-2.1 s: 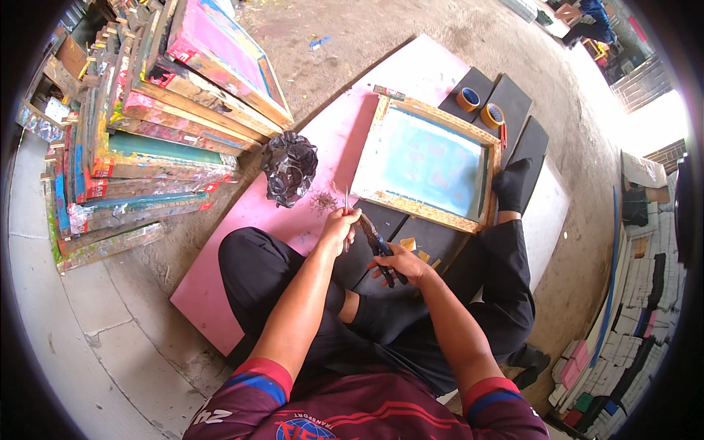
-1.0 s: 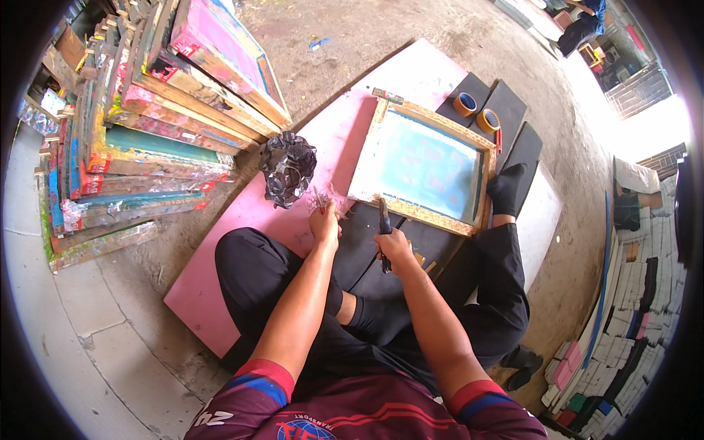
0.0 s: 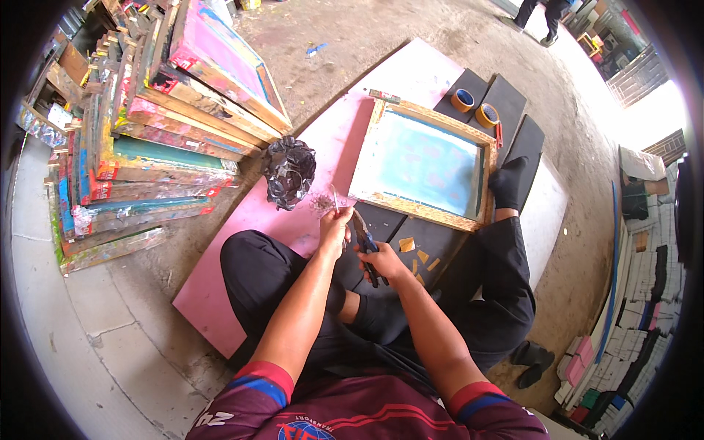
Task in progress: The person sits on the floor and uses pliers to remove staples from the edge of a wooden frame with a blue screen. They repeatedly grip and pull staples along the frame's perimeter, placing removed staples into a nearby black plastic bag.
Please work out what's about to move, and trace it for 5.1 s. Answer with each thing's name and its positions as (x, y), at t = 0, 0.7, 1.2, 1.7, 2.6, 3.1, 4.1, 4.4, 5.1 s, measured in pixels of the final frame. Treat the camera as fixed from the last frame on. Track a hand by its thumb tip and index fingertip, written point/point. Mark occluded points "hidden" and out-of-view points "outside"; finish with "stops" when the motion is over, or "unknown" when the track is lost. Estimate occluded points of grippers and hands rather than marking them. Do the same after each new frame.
pliers with dark blue handles: (366, 243) (390, 227) (384, 225) (382, 227) (367, 234) (381, 225) (374, 236) (363, 240) (384, 230)
red-handled screwdriver: (337, 211) (320, 213) (321, 211) (321, 212) (310, 213) (320, 212) (334, 209) (336, 209) (316, 210)
left hand: (351, 206)/(351, 212) (332, 200)/(328, 213) (332, 200)/(331, 211) (332, 200)/(331, 210) (321, 199)/(322, 210) (328, 200)/(331, 211) (348, 204)/(347, 210) (348, 205)/(347, 211) (326, 202)/(327, 211)
right hand: (359, 254)/(357, 251) (382, 230)/(383, 234) (373, 227)/(375, 230) (372, 229)/(371, 231) (358, 238)/(359, 240) (371, 226)/(373, 230) (366, 239)/(363, 234) (356, 243)/(354, 246) (375, 230)/(377, 232)

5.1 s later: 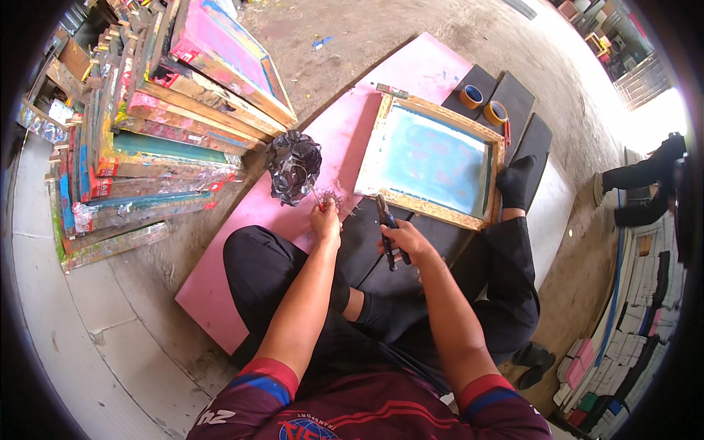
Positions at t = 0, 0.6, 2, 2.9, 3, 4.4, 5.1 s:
pliers with dark blue handles: (389, 227) (400, 213) (385, 227) (392, 216) (390, 216) (395, 201) (389, 194)
red-handled screwdriver: (321, 206) (321, 207) (330, 205) (331, 209) (329, 210) (342, 211) (347, 209)
left hand: (331, 197)/(332, 207) (330, 198)/(331, 208) (344, 202)/(343, 207) (343, 204)/(342, 212) (342, 204)/(342, 212) (355, 205)/(357, 211) (359, 204)/(361, 212)
right hand: (381, 226)/(382, 229) (396, 218)/(410, 222) (376, 225)/(379, 236) (389, 222)/(401, 224) (388, 222)/(400, 224) (408, 211)/(410, 210) (405, 200)/(403, 196)

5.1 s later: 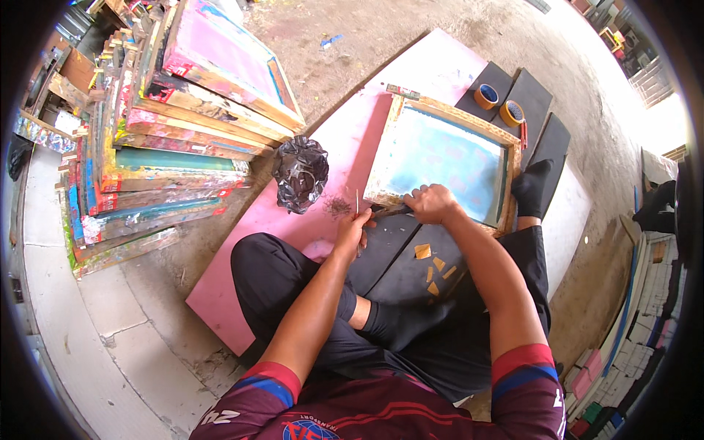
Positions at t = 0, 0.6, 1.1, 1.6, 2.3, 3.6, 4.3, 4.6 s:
pliers with dark blue handles: (400, 199) (404, 233) (409, 222) (405, 218) (397, 241) (407, 222) (386, 242) (395, 246)
red-handled screwdriver: (357, 214) (348, 213) (336, 212) (340, 212) (354, 214) (333, 210) (344, 214) (332, 213)
left hand: (369, 210)/(372, 217) (364, 210)/(362, 216) (350, 202)/(349, 214) (354, 204)/(354, 213) (370, 212)/(371, 217) (349, 204)/(345, 212) (360, 213)/(359, 217) (347, 206)/(341, 211)
right hand: (417, 206)/(415, 201) (398, 238)/(403, 242) (403, 222)/(407, 232) (402, 224)/(415, 225) (394, 254)/(400, 244) (404, 230)/(413, 239) (389, 252)/(396, 245) (393, 255)/(397, 258)

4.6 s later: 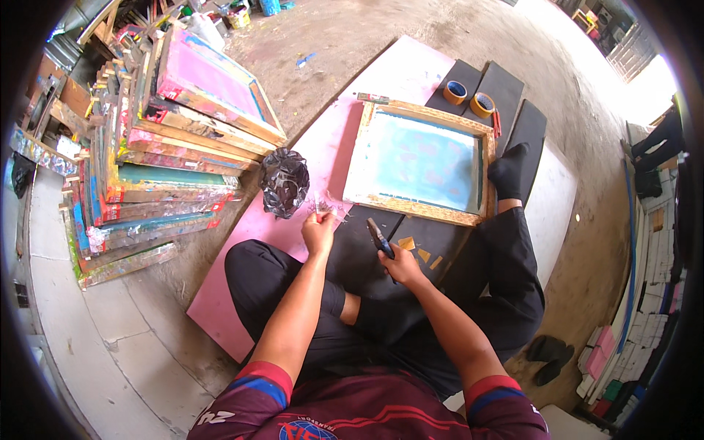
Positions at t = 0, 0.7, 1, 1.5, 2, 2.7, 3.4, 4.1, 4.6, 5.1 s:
pliers with dark blue handles: (382, 244) (404, 245) (403, 245) (378, 230) (379, 226) (386, 222) (375, 225) (371, 228) (372, 233) (381, 232)
red-handled screwdriver: (319, 218) (366, 209) (363, 215) (327, 212) (341, 197) (354, 197) (347, 203) (342, 193) stops
left hand: (332, 210)/(328, 215) (372, 213)/(375, 206) (366, 215)/(365, 213) (334, 218)/(320, 216) (346, 203)/(340, 203) (354, 203)/(353, 204) (351, 208)/(347, 210) (349, 191)/(347, 193) stops
right hand: (380, 252)/(385, 255) (399, 251)/(398, 256) (398, 252)/(396, 256) (371, 233)/(373, 238) (370, 230)/(376, 236) (375, 224)/(382, 233) (365, 231)/(375, 228) (360, 239)/(381, 231) (361, 245)/(381, 233) (373, 243)/(386, 228)

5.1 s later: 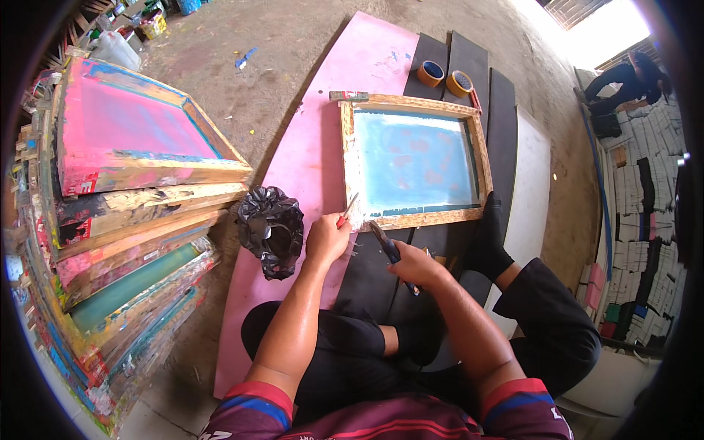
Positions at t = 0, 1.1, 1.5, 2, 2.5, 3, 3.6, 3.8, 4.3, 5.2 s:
right hand: (388, 267)/(392, 243) (377, 268)/(385, 263) (376, 265)/(383, 261) (381, 267)/(386, 269) (392, 249)/(399, 255) (393, 251)/(408, 258) (386, 258)/(394, 269) (386, 255)/(398, 267) (384, 253)/(397, 268) (373, 271)/(374, 267)

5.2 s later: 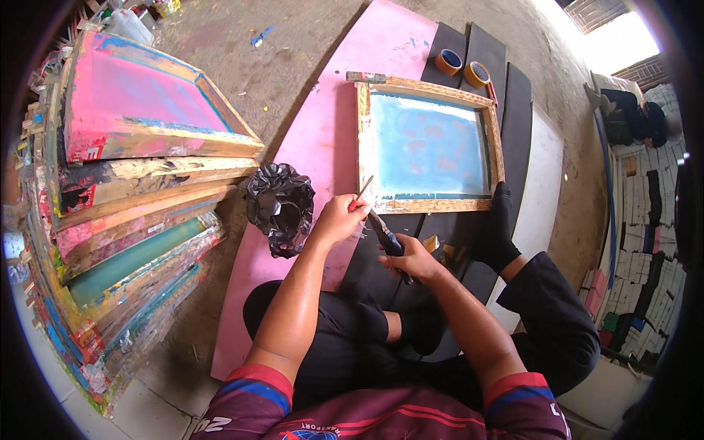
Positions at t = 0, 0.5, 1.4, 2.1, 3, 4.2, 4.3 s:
pliers with dark blue handles: (389, 242) (397, 239) (398, 235) (392, 231) (392, 231) (403, 238) (405, 237)
red-handled screwdriver: (353, 205) (348, 214) (353, 213) (349, 207) (355, 209) (344, 217) (344, 219)
left hand: (367, 206)/(364, 211) (356, 218)/(346, 220) (365, 215)/(352, 218) (359, 213)/(351, 208) (365, 215)/(353, 217) (353, 227)/(345, 227) (353, 229)/(345, 229)
right hand: (381, 254)/(382, 251) (399, 245)/(393, 249) (392, 243)/(397, 255) (388, 239)/(396, 246) (388, 242)/(392, 245) (400, 245)/(403, 251) (401, 243)/(404, 250)

